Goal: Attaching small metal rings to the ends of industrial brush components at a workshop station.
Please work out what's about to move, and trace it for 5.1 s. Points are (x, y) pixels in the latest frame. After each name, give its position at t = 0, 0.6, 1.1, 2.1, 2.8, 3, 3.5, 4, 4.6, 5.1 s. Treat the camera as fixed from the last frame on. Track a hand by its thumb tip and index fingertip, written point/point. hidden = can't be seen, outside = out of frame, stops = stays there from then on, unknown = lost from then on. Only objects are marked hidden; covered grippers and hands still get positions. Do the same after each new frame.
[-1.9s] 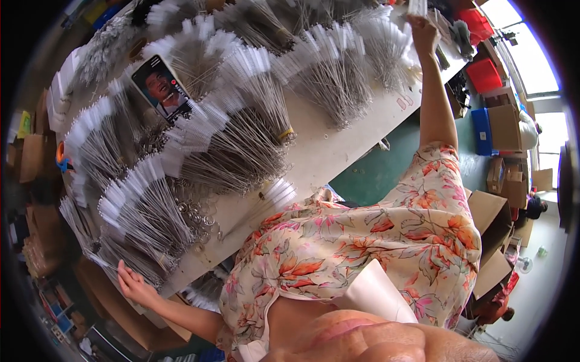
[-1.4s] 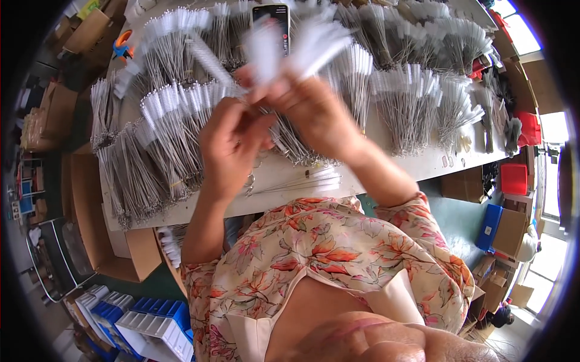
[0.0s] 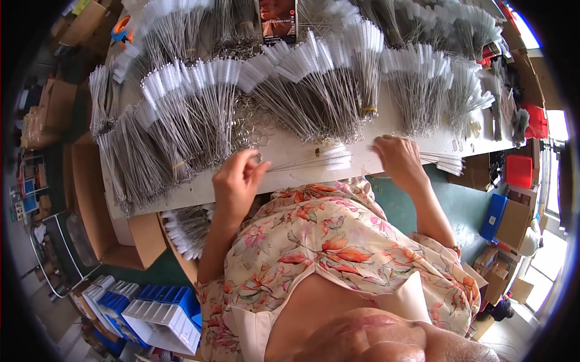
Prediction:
bunch of thick white wire brushes: (313, 162) (325, 157) (303, 161) (261, 132) (261, 137) (265, 149) (270, 152) (271, 150) (268, 139) (275, 149)
bunch of thin white wire brushes: (421, 157) (338, 162) (321, 160) (252, 128) (250, 133) (249, 137) (249, 134) (249, 131) (243, 123) (247, 141)
small metal ring: (258, 158) (257, 166) (261, 166) (236, 117) (231, 120) (228, 123) (231, 122) (232, 120) (222, 117) (232, 130)
left hand: (268, 163)/(255, 153) (256, 168)/(254, 170) (251, 164)/(261, 156) (230, 130)/(226, 105) (226, 130)/(222, 104) (223, 131)/(219, 107) (223, 131)/(222, 107) (225, 131)/(223, 105) (219, 129)/(215, 105) (224, 140)/(226, 115)
right hand: (379, 149)/(379, 146) (280, 177)/(279, 174) (284, 173)/(283, 174) (248, 116)/(245, 121) (245, 122)/(243, 127) (243, 128)/(242, 132) (243, 120)/(242, 125) (246, 124)/(243, 121) (245, 123)/(244, 121) (244, 132)/(247, 133)

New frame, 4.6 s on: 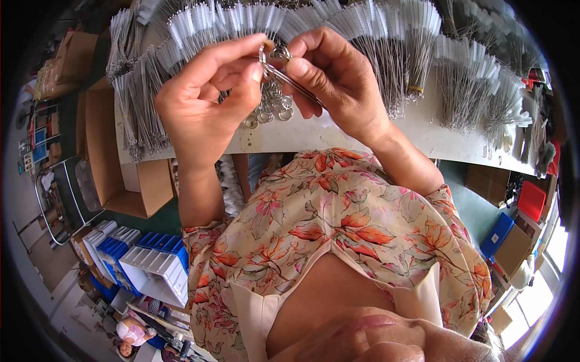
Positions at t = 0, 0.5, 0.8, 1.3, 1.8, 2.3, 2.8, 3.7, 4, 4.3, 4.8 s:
bunch of thick white wire brushes: (306, 93) (311, 106) (309, 111) (309, 112) (300, 88) (333, 90) (291, 88) (225, 161) hidden hidden hidden
bunch of thin white wire brushes: (288, 65) (288, 87) (287, 88) (288, 88) (293, 78) (320, 77) (280, 90) (225, 161) hidden hidden hidden
small metal ring: (263, 55) (273, 72) (272, 71) (269, 66) (278, 59) (304, 61) (259, 35) hidden hidden hidden hidden
left hand: (256, 68)/(257, 40) (260, 82)/(270, 53) (262, 86)/(269, 57) (265, 78)/(269, 49) (259, 49)/(277, 41) (294, 64)/(300, 56) (236, 19)/(266, 14) (231, 173)/(225, 167) (215, 183)/(222, 173) (142, 10)/(149, 10) (149, 15)/(151, 18)
right hand: (292, 65)/(288, 64) (288, 76)/(289, 79) (287, 72)/(286, 73) (291, 81)/(288, 81) (304, 70)/(297, 71) (323, 63)/(314, 64) (281, 63)/(283, 52) (281, 118)/(279, 115) (282, 108)/(278, 102) (362, 25)/(355, 18) outside

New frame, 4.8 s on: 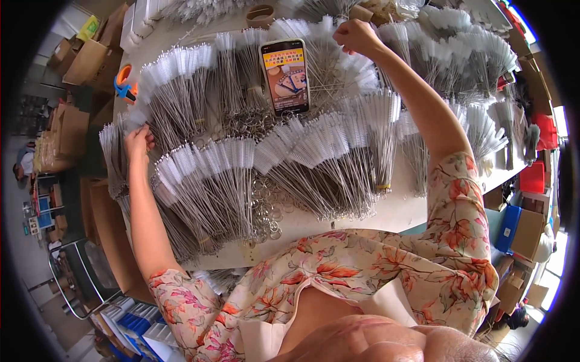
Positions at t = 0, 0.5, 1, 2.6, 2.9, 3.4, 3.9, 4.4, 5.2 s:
bunch of thick white wire brushes: hidden hidden hidden (322, 124) (191, 230) (192, 231) (281, 243) (318, 258) (336, 232)
left hand: (146, 126)/(148, 127) (159, 59)/(162, 62) (216, 81)/(215, 88) (305, 164)/(310, 152) (226, 204)/(230, 197) (230, 217)/(235, 213) (280, 216)/(286, 216) (294, 268)/(285, 256) (292, 223)/(288, 222)
right hand: (335, 36)/(338, 38) outside (378, 50)/(383, 48) (328, 142)/(304, 142) (290, 132)/(278, 119) (334, 53)/(305, 41) (285, 172)/(270, 179) (294, 263)/(292, 257) (326, 228)/(322, 222)

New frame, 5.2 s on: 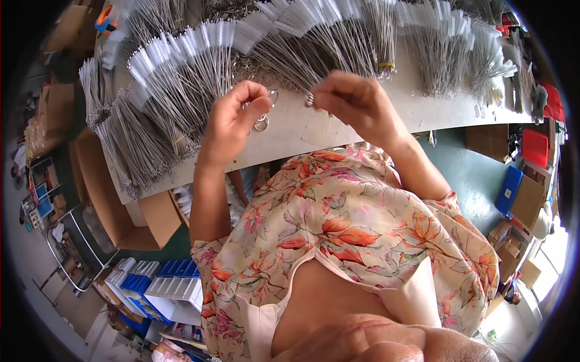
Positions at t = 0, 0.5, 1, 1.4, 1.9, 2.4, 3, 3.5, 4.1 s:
bunch of thick white wire brushes: (331, 107) (335, 108) (357, 101) (284, 109) (278, 123) (334, 118) (327, 125) stops
small metal ring: (272, 97) (267, 115) (262, 128) (251, 113) (255, 121) (266, 129) (272, 134) stops
left hand: (271, 100)/(268, 105) (254, 106)/(267, 101) (257, 130)/(260, 111) (252, 122)/(242, 97) (245, 121)/(245, 99) (208, 167)/(209, 131) outside (206, 57)/(213, 54) (96, 131)/(100, 128)
right hand: (317, 100)/(311, 96) (280, 138)/(267, 140) (291, 150)/(275, 138) (278, 109)/(270, 111) (270, 122)/(270, 125) (278, 132)/(275, 128) (293, 58)/(300, 54) (296, 50)/(301, 48) (436, 11)/(423, 6)

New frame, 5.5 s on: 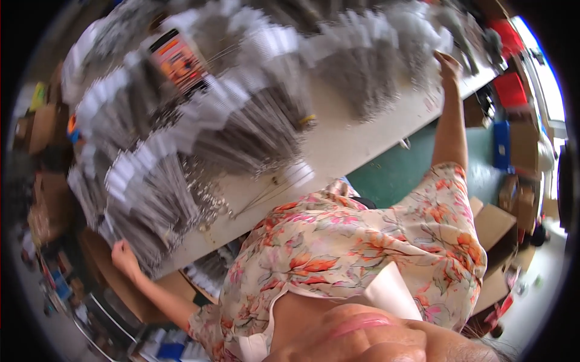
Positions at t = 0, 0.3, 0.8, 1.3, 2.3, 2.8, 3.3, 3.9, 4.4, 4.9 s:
bunch of thick white wire brushes: (276, 188) (276, 188) (276, 188) (276, 188) (276, 188) (276, 188) (276, 188) (291, 179) (241, 211) (204, 223)
small metal ring: (232, 215) (232, 215) (232, 215) (232, 215) (232, 215) (232, 215) (232, 215) (224, 205) (213, 206) (186, 211)
bunch of thin white wire brushes: (442, 50) (445, 41) (444, 23) (267, 28) (253, 169) (273, 209) (403, 127) (287, 188) (248, 211) (206, 217)
single white wire brush: (111, 237) (105, 235) (98, 220) (126, 178) hidden hidden hidden hidden hidden hidden
left hand: (124, 241)/(123, 240) (113, 238)/(111, 238) (110, 231)/(107, 223) (154, 196)/(163, 184) (246, 218)/(159, 158) (266, 220)/(251, 213) (234, 204)/(228, 200) (220, 208)/(221, 206) (216, 212)/(205, 199) (185, 213)/(170, 204)
right hand: (434, 52)/(436, 54) (436, 45)/(439, 44) (437, 25)/(437, 25) (239, 65)/(241, 56) (211, 199)/(204, 193) (262, 215)/(268, 216) (361, 134)/(362, 131) (251, 213)/(250, 210) (234, 209)/(237, 216) (196, 215)/(200, 210)

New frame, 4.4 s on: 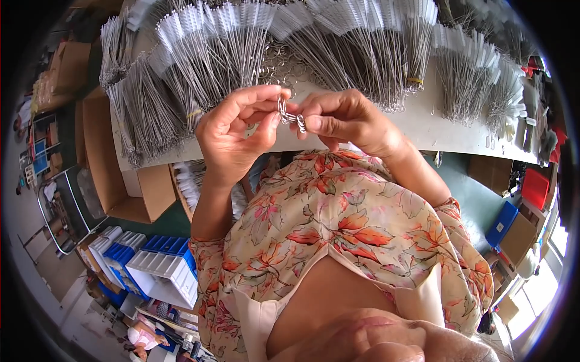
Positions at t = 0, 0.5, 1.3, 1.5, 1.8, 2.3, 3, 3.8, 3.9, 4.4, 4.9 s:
bunch of thick white wire brushes: (317, 127) (288, 113) (283, 78) (284, 82) (276, 87) (239, 44) (239, 140) (194, 226) (213, 219) (221, 159) hidden
small metal ring: (281, 106) (268, 85) (268, 62) (266, 62) (260, 53) (215, 29) (253, 89) hidden hidden hidden hidden
bunch of thin white wire brushes: (322, 131) (290, 107) (284, 78) (286, 82) (279, 79) (242, 50) (242, 144) (195, 224) (215, 218) (223, 157) hidden
left hand: (278, 114)/(277, 91) (256, 89)/(251, 64) (259, 64)/(260, 63) (233, 51)/(254, 47) (246, 43)/(260, 45) (179, 28)/(208, 20) (236, 77)/(247, 80) (204, 189)/(202, 185) (231, 192)/(232, 188) (224, 159)/(217, 153) (107, 166)/(104, 160)
right hand: (309, 120)/(301, 131) (283, 96)/(283, 95) (295, 63)/(285, 63) (297, 73)/(285, 75) (290, 61)/(279, 60) (301, 2)/outside outside (261, 150)/(262, 154) (270, 154)/(274, 157) (274, 145)/(278, 149) (272, 147)/(270, 145)

